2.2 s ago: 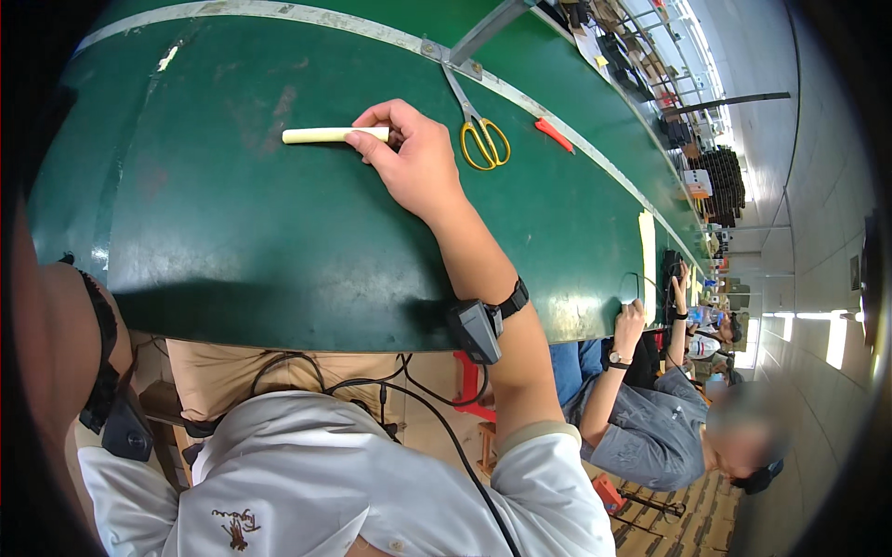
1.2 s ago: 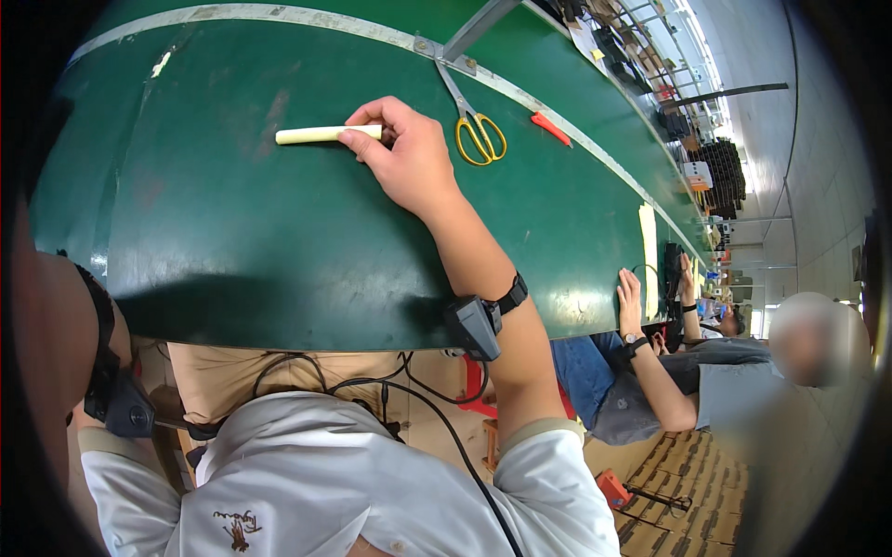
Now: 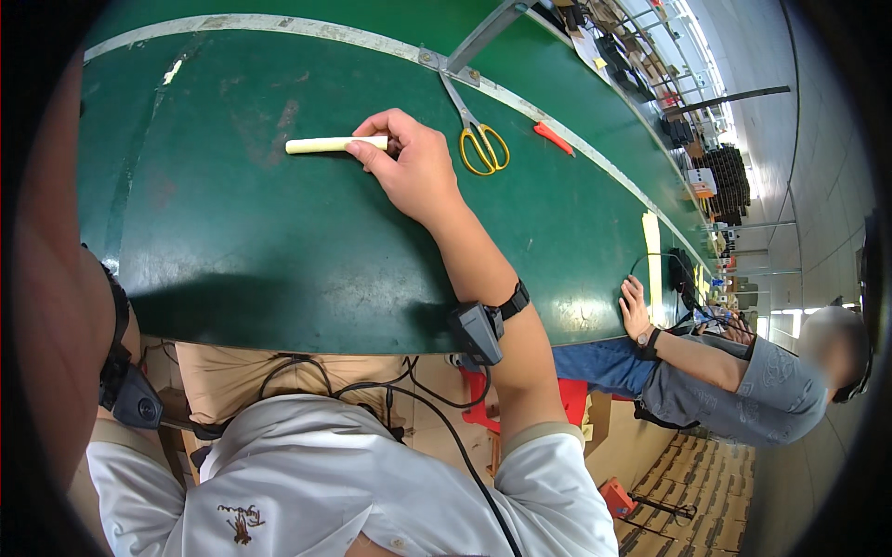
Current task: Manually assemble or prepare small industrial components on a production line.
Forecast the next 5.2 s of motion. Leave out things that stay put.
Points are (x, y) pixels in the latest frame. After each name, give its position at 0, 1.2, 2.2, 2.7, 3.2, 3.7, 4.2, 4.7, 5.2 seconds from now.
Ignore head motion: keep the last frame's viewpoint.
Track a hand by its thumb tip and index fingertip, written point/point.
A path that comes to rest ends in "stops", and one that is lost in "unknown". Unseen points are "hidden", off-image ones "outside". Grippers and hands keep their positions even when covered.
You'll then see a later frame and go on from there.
left hand: (118, 138)/(131, 110) (347, 16)/outside (315, 136)/(309, 128) (317, 141)/(310, 132) (319, 143)/(309, 133) (306, 143)/(298, 134) (300, 144)/(292, 132) stops

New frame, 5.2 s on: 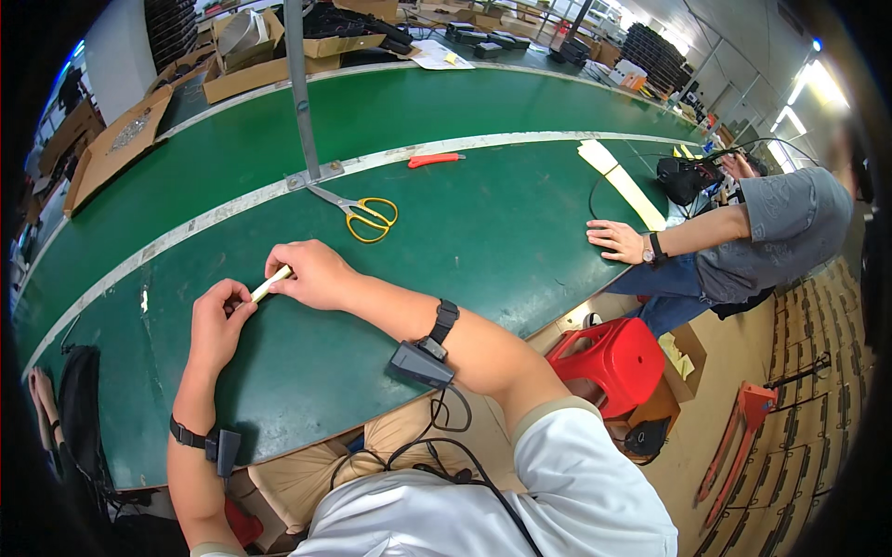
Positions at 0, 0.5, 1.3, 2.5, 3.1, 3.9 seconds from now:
left hand: (250, 307)/(243, 302) (251, 307)/(243, 302) (253, 305)/(245, 302) (272, 300)/(263, 295) stops
right hand: (273, 287)/(275, 273) (273, 287)/(275, 273) (275, 288)/(277, 274) (296, 278)/(295, 267) (297, 277)/(295, 268) unknown

